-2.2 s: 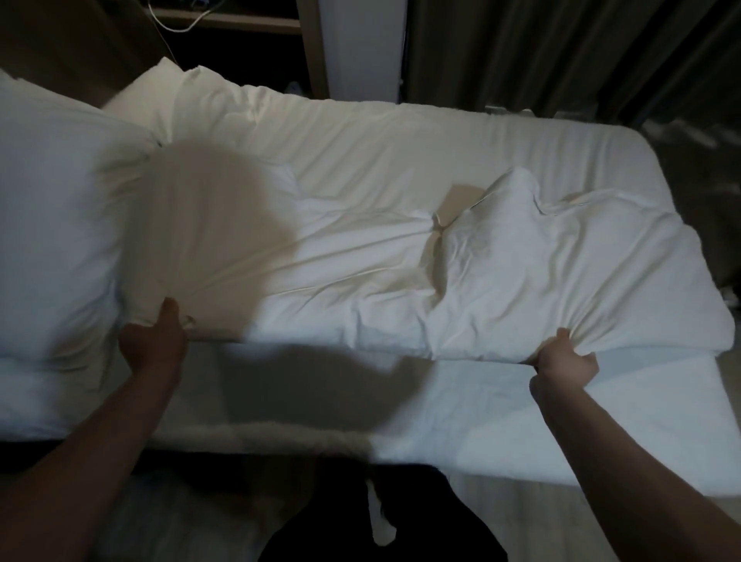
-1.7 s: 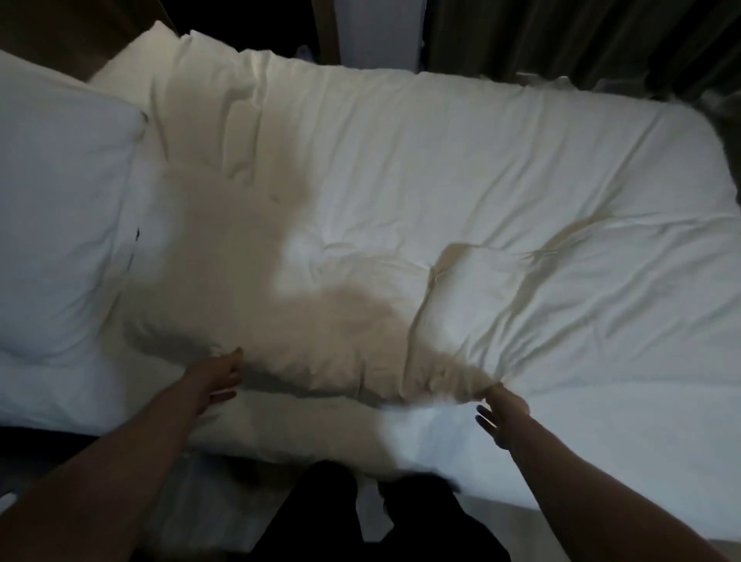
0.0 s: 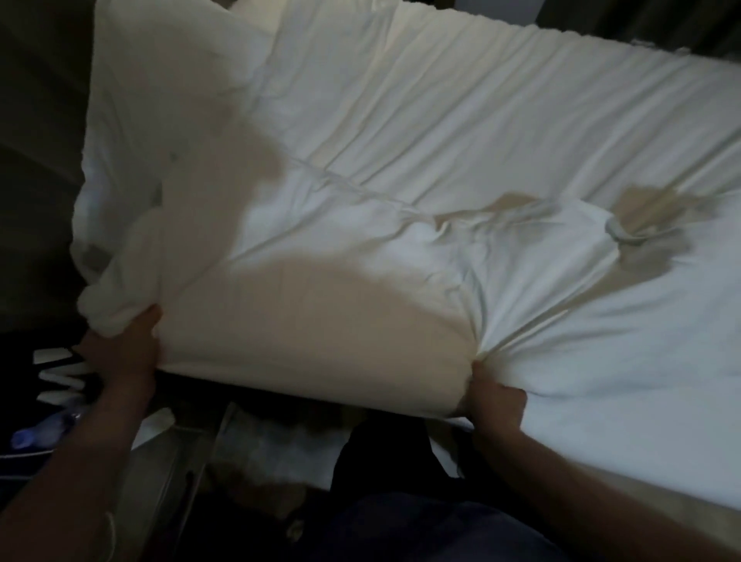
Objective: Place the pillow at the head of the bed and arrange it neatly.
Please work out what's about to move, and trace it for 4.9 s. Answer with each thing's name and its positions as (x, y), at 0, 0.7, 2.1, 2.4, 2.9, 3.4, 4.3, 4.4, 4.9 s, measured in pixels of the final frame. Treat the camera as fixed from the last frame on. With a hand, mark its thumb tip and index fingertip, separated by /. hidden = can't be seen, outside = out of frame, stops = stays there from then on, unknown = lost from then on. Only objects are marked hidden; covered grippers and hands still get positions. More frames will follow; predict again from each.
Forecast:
white blanket: (463, 220) (462, 188) (462, 188) (488, 188) (516, 199) (563, 216) (626, 212) (645, 212) (669, 228)
left hand: (158, 303)/(114, 303) (300, 227)/(277, 199) (318, 276)/(314, 252) (337, 318)/(344, 309) (330, 337)/(336, 323) (601, 283)/(603, 254) (655, 261)/(636, 227) (661, 315)/(628, 275) outside/(733, 312)
right hand: (480, 360)/(480, 371) (431, 252)/(453, 231) (450, 244)/(478, 228) (497, 332)/(503, 294) (545, 332)/(564, 318) (727, 342)/(702, 356) outside outside outside

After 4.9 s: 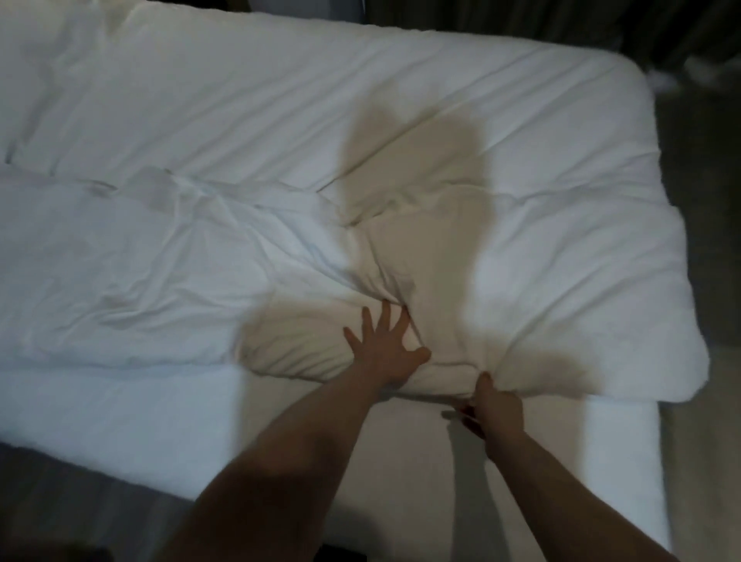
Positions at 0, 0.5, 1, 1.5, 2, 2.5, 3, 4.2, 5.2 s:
white blanket: (330, 209) (361, 217) (492, 227) (496, 220) (510, 195) (523, 185) (556, 133) outside (521, 121)
left hand: (431, 350)/(405, 306) (470, 388)/(435, 336) (629, 402)/(598, 346) (641, 394)/(633, 423) (680, 362)/(697, 386) (728, 411)/(711, 430) outside outside (607, 99)/(595, 110)
right hand: (479, 370)/(476, 390) (630, 349)/(691, 352) (711, 366)/(733, 387) (691, 316)/(702, 298) (662, 232)/(651, 227) (717, 248)/(710, 245) outside outside (627, 41)/(611, 48)

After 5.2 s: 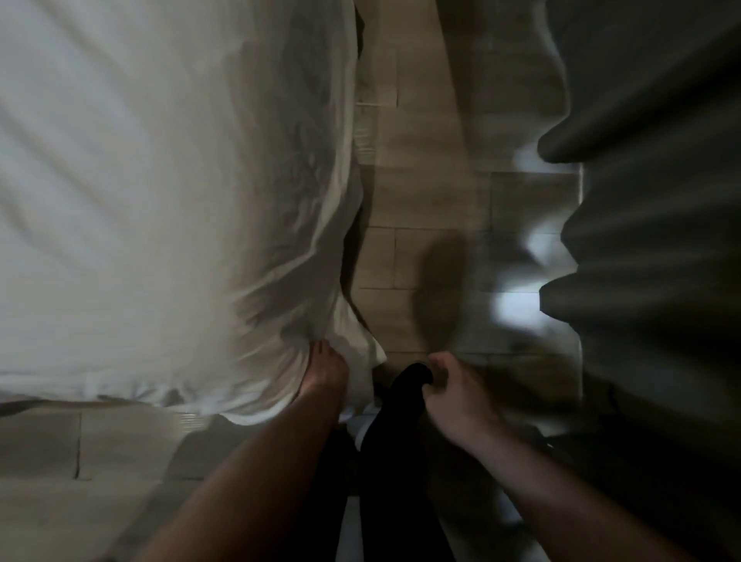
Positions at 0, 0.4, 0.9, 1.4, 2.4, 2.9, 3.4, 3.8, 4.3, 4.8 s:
white blanket: (150, 162) outside hidden hidden hidden hidden hidden hidden hidden hidden
left hand: (339, 369)/(333, 353) (329, 438)/(345, 417) outside/(60, 555) outside unknown
right hand: (426, 387)/(427, 361) (419, 387)/(432, 387) outside unknown

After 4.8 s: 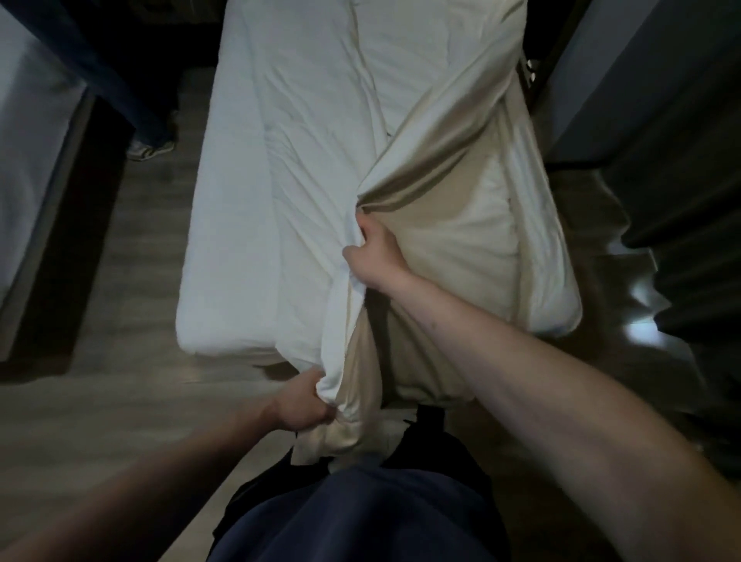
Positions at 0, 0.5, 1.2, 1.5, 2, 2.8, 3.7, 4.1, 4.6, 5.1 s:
white blanket: (394, 180) (354, 215) (371, 242) (375, 259) (378, 273) (389, 247) (389, 247) (389, 247) (389, 247) (402, 180)
left hand: (326, 414)/(334, 407) (248, 431)/(259, 424) (276, 417)/(284, 407) (286, 391)/(285, 387) (290, 381)/(287, 375) (315, 333)/(296, 308) (365, 309)/(334, 277) (360, 297)/(335, 265) (373, 256)/(349, 223) (396, 205)/(374, 170)
right hand: (347, 253)/(343, 224) (310, 346)/(318, 326) (336, 419)/(346, 412) (332, 404)/(341, 400) (349, 400)/(356, 399) (410, 349)/(423, 336) (465, 320)/(480, 301) (454, 309)/(469, 289) (455, 268)/(468, 248) (431, 253)/(453, 234)

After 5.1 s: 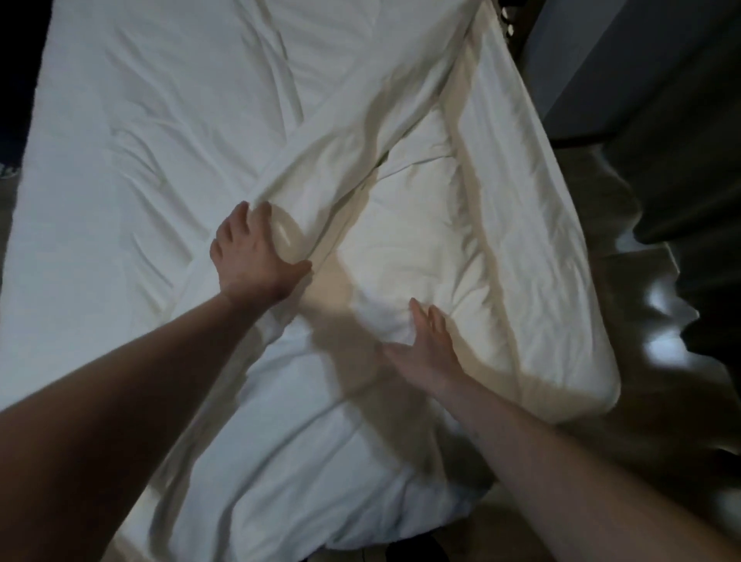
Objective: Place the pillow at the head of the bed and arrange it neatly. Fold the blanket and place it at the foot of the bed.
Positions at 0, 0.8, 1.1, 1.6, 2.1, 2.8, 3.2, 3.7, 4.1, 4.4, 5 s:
white blanket: (318, 214) (256, 181) (269, 192) (311, 205) (302, 204) (259, 295) (249, 334) (255, 409) (244, 426) (266, 400) (197, 303)
left hand: (308, 264)/(261, 206) (142, 239)/(121, 250) (190, 161)/(153, 113) (269, 227)/(224, 175) (262, 233)/(220, 173) (177, 315)/(134, 269) (148, 515)/(132, 489) outside/(165, 559) outside/(197, 556) (167, 560)/(162, 540) (103, 433)/(114, 397)
right hand: (379, 342)/(415, 296) (300, 301)/(332, 269) (287, 302)/(338, 271) (290, 302)/(347, 280) (292, 297)/(347, 273) (284, 364)/(317, 345) (274, 514)/(326, 501) (289, 556)/(293, 550) outside outside (233, 503)/(289, 456)

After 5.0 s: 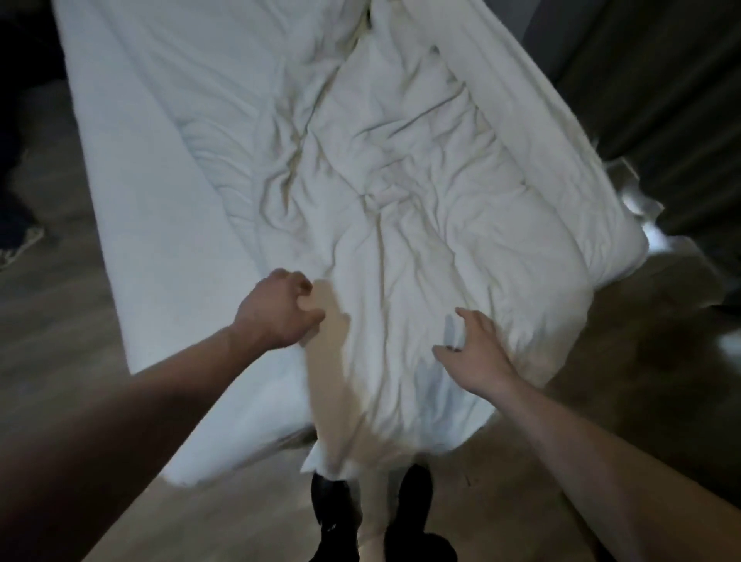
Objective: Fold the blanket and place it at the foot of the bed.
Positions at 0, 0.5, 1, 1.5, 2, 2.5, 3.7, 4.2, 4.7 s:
white blanket: (376, 197) (365, 170) (353, 141) (345, 144) (344, 142) (297, 106) (196, 7) outside (229, 2)
left hand: (324, 319)/(311, 301) (328, 229)/(285, 184) (341, 223)/(286, 180) (342, 227)/(289, 180) (339, 229)/(288, 181) (269, 199)/(278, 183) (166, 39)/(182, 26) outside outside
right hand: (438, 349)/(459, 313) (318, 288)/(383, 265) (321, 265)/(382, 276) (316, 277)/(388, 260) (317, 281)/(391, 259) (279, 254)/(326, 234) (190, 134)/(222, 133) (159, 22)/(209, 18) (209, 46)/(220, 24)

